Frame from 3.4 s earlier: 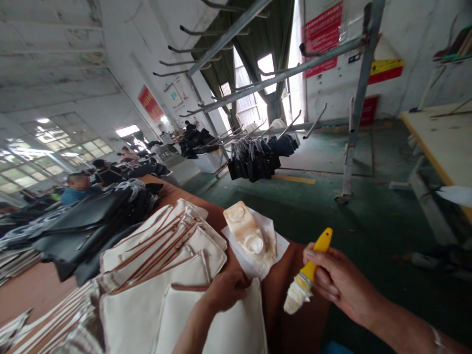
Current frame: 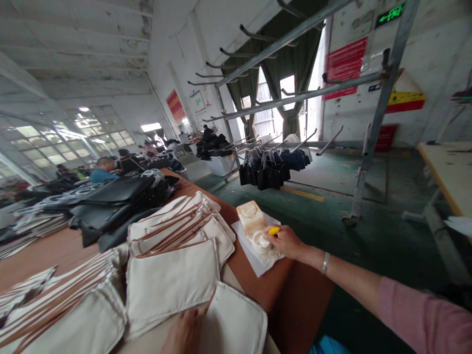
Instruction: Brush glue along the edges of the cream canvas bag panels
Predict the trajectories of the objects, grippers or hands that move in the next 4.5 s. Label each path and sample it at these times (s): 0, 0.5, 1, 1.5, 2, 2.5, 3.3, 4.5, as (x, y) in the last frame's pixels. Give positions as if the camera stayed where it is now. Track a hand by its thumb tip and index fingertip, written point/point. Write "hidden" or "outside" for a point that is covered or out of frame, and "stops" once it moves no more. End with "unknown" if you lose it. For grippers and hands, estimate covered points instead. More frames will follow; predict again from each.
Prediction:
yellow-handled glue brush: (270, 234) (281, 245) (267, 266) (269, 273) (276, 263) (273, 274) (279, 282) (272, 244)
cream canvas bag panel: hidden (238, 344) (249, 351) outside outside outside outside outside
cream canvas bag panel: (173, 281) (173, 281) (173, 281) (173, 281) (173, 281) (173, 281) (173, 281) (229, 309)
right hand: (267, 236)/(265, 239) (278, 248)/(275, 249) (262, 256)/(270, 268) (262, 262)/(269, 275) (271, 251)/(278, 259) (266, 263)/(274, 268) (274, 266)/(290, 285) (272, 234)/(273, 241)

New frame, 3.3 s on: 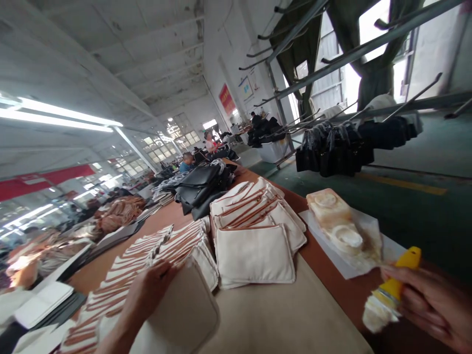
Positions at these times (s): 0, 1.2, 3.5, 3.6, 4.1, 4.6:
yellow-handled glue brush: (392, 289) (397, 242) (470, 265) (446, 267) (392, 271) (361, 261)
cream canvas bag panel: (179, 313) (194, 282) stops
cream canvas bag panel: (254, 256) (320, 296) (332, 342) (332, 342) (348, 347) (394, 350)
left hand: (177, 266)/(171, 279) (323, 263)/(321, 277) (236, 285)/(242, 303) (270, 313)/(265, 318) (316, 296)/(310, 309) (354, 309)/(349, 324)
right hand: (383, 268)/(414, 299) (399, 228)/(396, 237) (468, 246)/outside (443, 250)/(461, 267) (387, 255)/(395, 267) (353, 249)/(360, 261)

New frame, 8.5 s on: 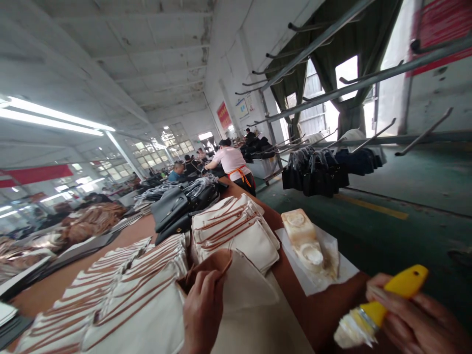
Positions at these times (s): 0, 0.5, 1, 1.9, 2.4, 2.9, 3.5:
yellow-handled glue brush: hidden (421, 334) (418, 316) (411, 294) (361, 251) (323, 238) (336, 264)
cream canvas bag panel: (243, 305) (251, 322) (261, 335) (266, 300) (268, 312) (271, 326) (261, 343)
left hand: (221, 278)/(222, 275) (252, 326)/(261, 327) (252, 349)/outside (289, 287)/(290, 286) unknown

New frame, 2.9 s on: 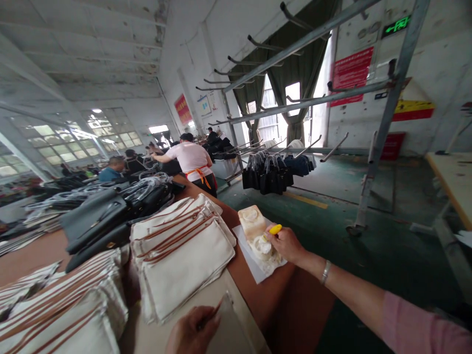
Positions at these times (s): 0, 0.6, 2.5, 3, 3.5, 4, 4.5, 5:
yellow-handled glue brush: (271, 232) (279, 252) (275, 297) (327, 235) (303, 258) (287, 277) (266, 294) (272, 281)
cream canvas bag panel: (221, 332) outside hidden hidden outside outside outside outside
left hand: (222, 311)/(222, 319) (212, 315)/(221, 318) unknown
right hand: (267, 237)/(265, 240) (272, 255)/(271, 260) (268, 277)/(272, 283) (326, 224)/(328, 234) (303, 247)/(309, 257) (286, 265)/(290, 272) (260, 284)/(264, 293) (267, 272)/(269, 284)

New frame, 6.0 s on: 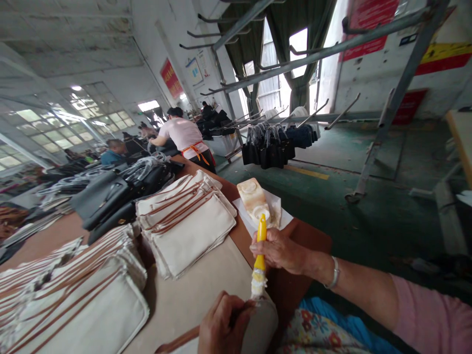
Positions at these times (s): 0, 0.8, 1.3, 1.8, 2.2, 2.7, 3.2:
yellow-handled glue brush: (260, 256) (272, 247) (268, 251) (291, 229) (295, 231) (303, 250) (316, 252)
cream canvas bag panel: (247, 329) (199, 343) (96, 334) (120, 258) stops
cream canvas bag panel: (194, 234) (194, 234) (194, 234) (193, 230) (196, 229) (180, 285) (232, 328)
left hand: (249, 306)/(244, 314) (174, 346)/(172, 351) (118, 274)/(116, 264) (200, 208)/(198, 209) (196, 212)/(196, 214) (176, 254)/(182, 248) (227, 306)/(236, 298)
right hand: (250, 247)/(256, 252) (267, 234)/(283, 253) (263, 234)/(274, 251) (288, 219)/(296, 237) (294, 217)/(294, 231) (301, 233)/(313, 256) (314, 235)/(319, 249)

